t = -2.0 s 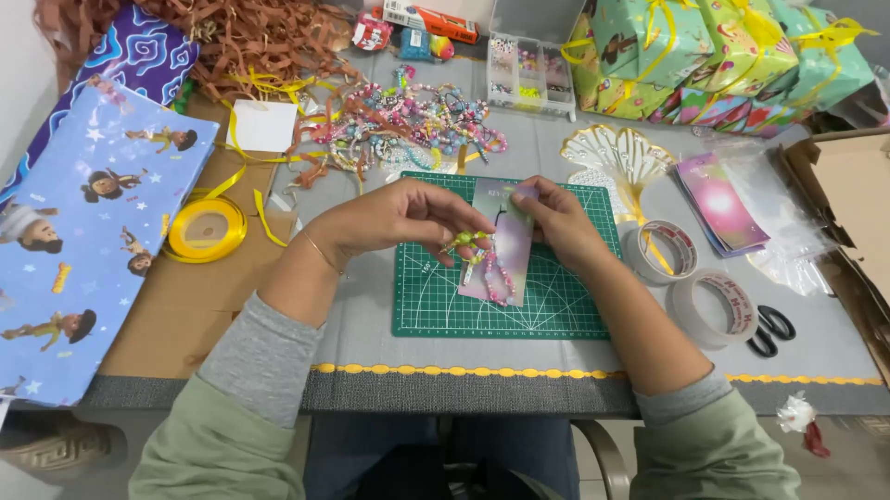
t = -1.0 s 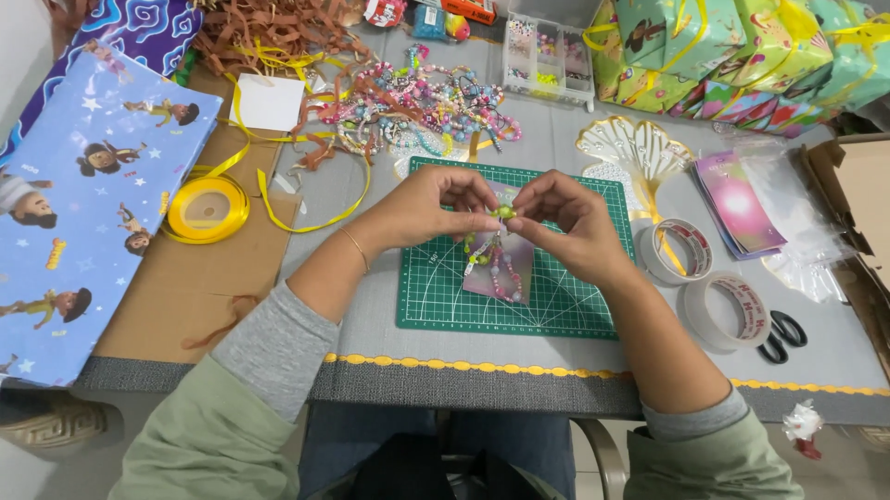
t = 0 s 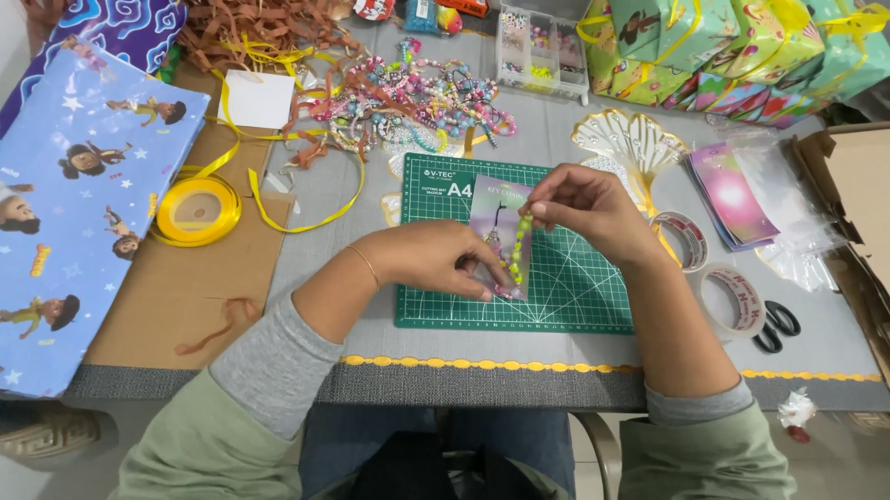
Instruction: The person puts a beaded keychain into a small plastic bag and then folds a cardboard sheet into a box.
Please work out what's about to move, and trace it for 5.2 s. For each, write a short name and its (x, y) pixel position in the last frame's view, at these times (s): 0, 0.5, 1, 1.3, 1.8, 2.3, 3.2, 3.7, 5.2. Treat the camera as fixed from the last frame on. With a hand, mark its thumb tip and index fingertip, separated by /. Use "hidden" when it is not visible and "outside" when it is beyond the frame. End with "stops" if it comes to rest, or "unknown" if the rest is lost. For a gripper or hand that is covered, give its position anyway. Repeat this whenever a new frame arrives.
beaded keychain: (512, 254) (508, 251) (505, 266) (499, 256) (493, 255) (495, 255) (497, 239) stops
pink and purple keychain backing card: (498, 236) (498, 236) (498, 236) (498, 236) (498, 236) (498, 236) (494, 237) (500, 218) (500, 226)
left hand: (483, 296)/(499, 288) (500, 280)/(503, 254) (484, 302)/(509, 273) (490, 280)/(491, 272) (468, 248)/(469, 245) (479, 252)/(487, 230) (462, 234)/(468, 215) (468, 240)/(474, 213) (464, 242)/(471, 219)
right hand: (532, 213)/(532, 201) (529, 196)/(518, 190) (524, 218)/(522, 206) (511, 212)/(513, 200) (516, 201)/(510, 188) (514, 211)/(507, 201) (526, 197)/(520, 186) (534, 187)/(524, 172) (783, 246)/(785, 244)

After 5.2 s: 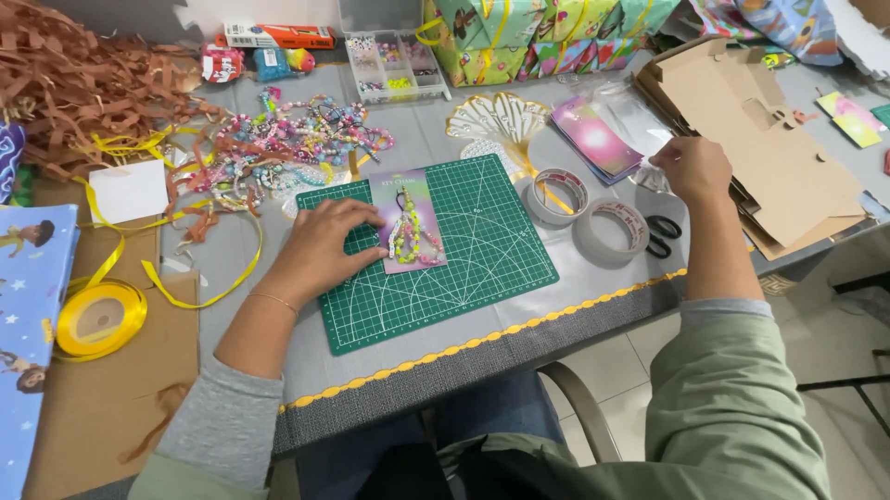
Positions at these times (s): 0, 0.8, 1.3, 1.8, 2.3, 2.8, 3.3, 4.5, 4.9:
small clear plastic bag: (637, 128) (651, 91) (676, 65) (694, 63) (742, 42) (808, 22) outside (427, 92) (354, 185)
left hand: (381, 250)/(382, 227) (404, 227)/(409, 207) (631, 130)/(631, 117) (618, 121)/(624, 110) (647, 117)/(631, 97) (669, 82)/(667, 106) (653, 77)/(662, 92) (393, 76)/(408, 81) (349, 166)/(365, 185)
right hand: (660, 161)/(660, 159) (709, 83)/(704, 79) (712, 45)/(705, 37) (741, 27)/(733, 16) outside outside outside (555, 85)/(546, 61) (389, 147)/(386, 138)

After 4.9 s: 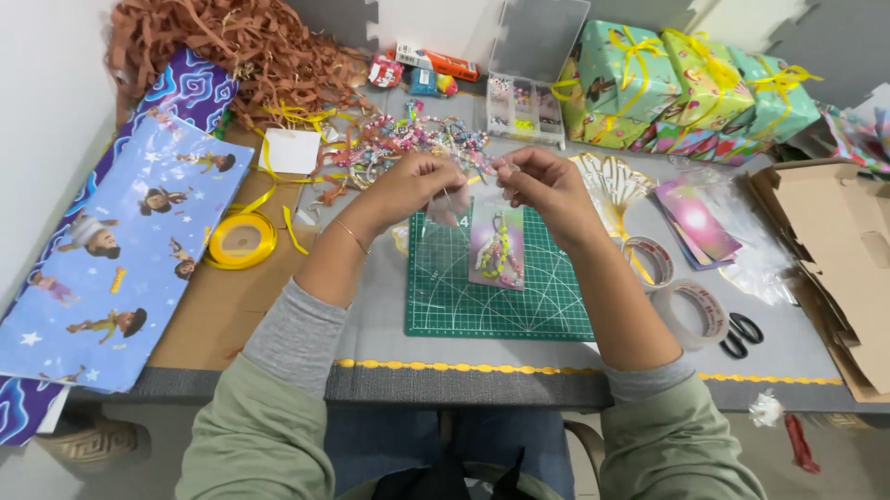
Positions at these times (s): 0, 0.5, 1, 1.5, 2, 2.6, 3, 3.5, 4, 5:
beaded keychain: (496, 250) (496, 250) (496, 250) (496, 250) (496, 250) (496, 250) (495, 251) (500, 244) (500, 207) (527, 196)
pink and purple keychain backing card: (498, 242) (498, 242) (498, 242) (498, 242) (498, 242) (497, 239) (500, 238) (506, 232) (508, 199) (539, 191)
small clear plastic bag: (463, 194) (449, 245) (438, 251) (440, 252) (434, 251) (433, 249) (431, 249) (427, 240) (437, 150) (478, 191)
left hand: (468, 178)/(474, 197) (466, 216)/(467, 207) (458, 215)/(462, 207) (456, 213)/(461, 204) (445, 210)/(448, 203) (441, 209)/(440, 203) (438, 207)/(439, 203) (423, 179)/(433, 186) (420, 130)/(433, 109) (492, 202)/(509, 174)
right hand: (502, 172)/(501, 164) (505, 200)/(504, 184) (508, 203)/(499, 188) (498, 207)/(495, 194) (511, 195)/(507, 190) (502, 216)/(505, 194) (506, 220)/(513, 209) (519, 211)/(522, 206) (535, 184)/(542, 179) (568, 178)/(574, 180)

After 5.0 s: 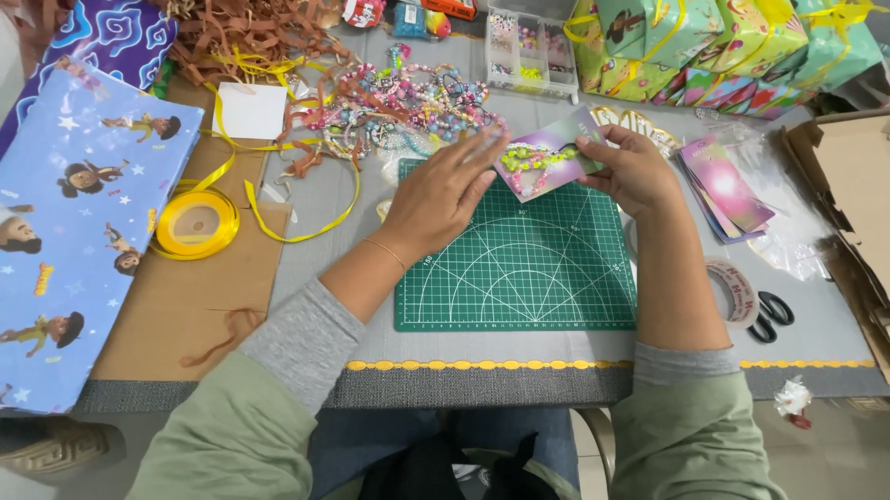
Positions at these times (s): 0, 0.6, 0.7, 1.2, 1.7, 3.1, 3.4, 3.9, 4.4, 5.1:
beaded keychain: (533, 162) (547, 191) (548, 187) (543, 170) (516, 164) (512, 182) (510, 184) (505, 192) (499, 202) (485, 213)
pink and purple keychain backing card: (547, 156) (558, 184) (560, 178) (555, 167) (529, 162) (525, 174) (523, 176) (518, 182) (510, 189) (496, 194)
small clear plastic bag: (476, 160) (487, 188) (481, 183) (458, 213) (448, 242) (443, 243) (443, 243) (443, 246) stops
left hand: (493, 174)/(513, 138) (475, 149)/(499, 113) (487, 161)/(509, 139) (465, 172)/(468, 172) (470, 194)/(468, 193) (463, 188)/(458, 193) (467, 192)/(463, 197) (469, 190)/(468, 196) (467, 189)/(472, 195) (464, 187)/(469, 187)
right hand: (580, 139)/(585, 142) (589, 167)/(595, 167) (592, 165)/(597, 165) (585, 156)/(590, 158) (565, 151)/(571, 154) (557, 153)/(565, 154) (556, 155)/(564, 154) (549, 155)/(556, 155) (539, 162)/(546, 160) (546, 158)/(539, 145)

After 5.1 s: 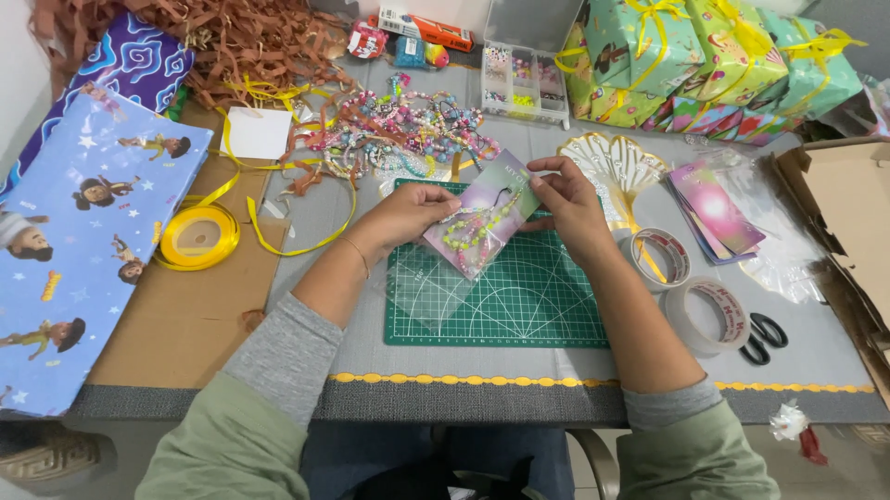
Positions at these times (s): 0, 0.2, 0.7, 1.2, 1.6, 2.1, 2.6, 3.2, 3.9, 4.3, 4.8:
beaded keychain: (474, 233) (462, 243) (440, 262) (424, 272) (433, 250) (455, 209) hidden hidden hidden hidden hidden
pink and purple keychain backing card: (485, 215) (472, 227) (451, 246) (435, 261) (445, 231) (469, 193) (450, 315) stops
small clear plastic bag: (439, 268) (440, 267) (443, 260) (436, 258) (448, 226) (472, 186) (450, 318) (445, 320) (447, 315) stops
left hand: (455, 208)/(461, 208) (455, 210)/(462, 208) (455, 204)/(461, 201) (460, 190)/(468, 185) (458, 161)/(458, 149) (464, 162)/(467, 149) (424, 384)/(429, 377) (422, 377)/(422, 368) (415, 358)/(414, 358) (414, 355)/(412, 354) (410, 343)/(407, 338)
right hand: (534, 181)/(528, 169) (519, 190)/(518, 179) (499, 204)/(496, 203) (493, 215)/(489, 212) (512, 195)/(512, 187) (534, 186)/(541, 173) (495, 382)/(488, 379) (487, 374)/(486, 375) (479, 354)/(485, 363) (478, 356)/(484, 362) (497, 351)/(496, 347)

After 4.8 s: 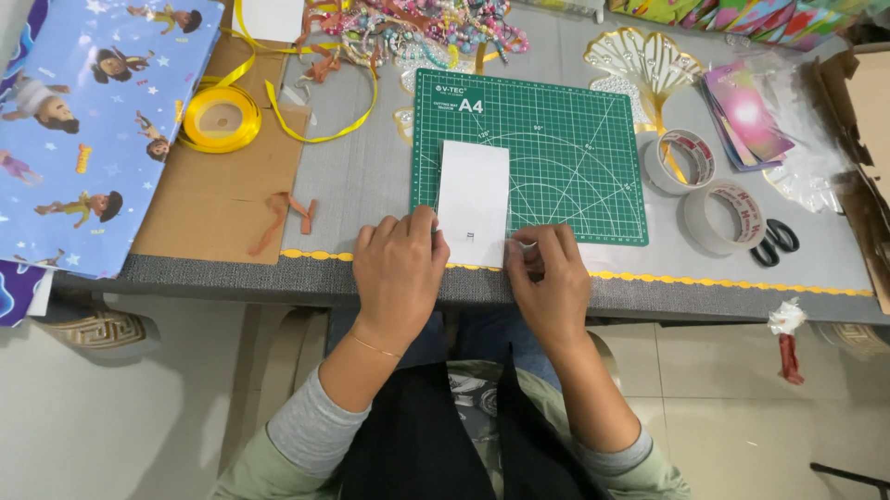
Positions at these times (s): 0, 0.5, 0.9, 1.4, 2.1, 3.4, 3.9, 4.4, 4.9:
pink and purple keychain backing card: (473, 203) (473, 209) (486, 223) (508, 103) (504, 122) (493, 116) (502, 114) stops
small clear plastic bag: (473, 203) (473, 209) (486, 223) (508, 103) (504, 122) (493, 116) (502, 114) stops
left hand: (433, 235)/(430, 228) (427, 248)/(433, 229) (424, 247)/(447, 236) (494, 117)/(507, 75) (495, 77)/(499, 77) (470, 60)/(483, 70) (471, 92)/(480, 55) (501, 146)/(484, 95) (496, 176)/(485, 93)
right hand: (517, 244)/(517, 239) (528, 253)/(505, 240) (528, 261)/(508, 247) (552, 79)/(555, 75) (548, 73)/(539, 88) (522, 101)/(518, 91) (562, 82)/(581, 41) (490, 145)/(505, 88) (483, 158)/(505, 87)

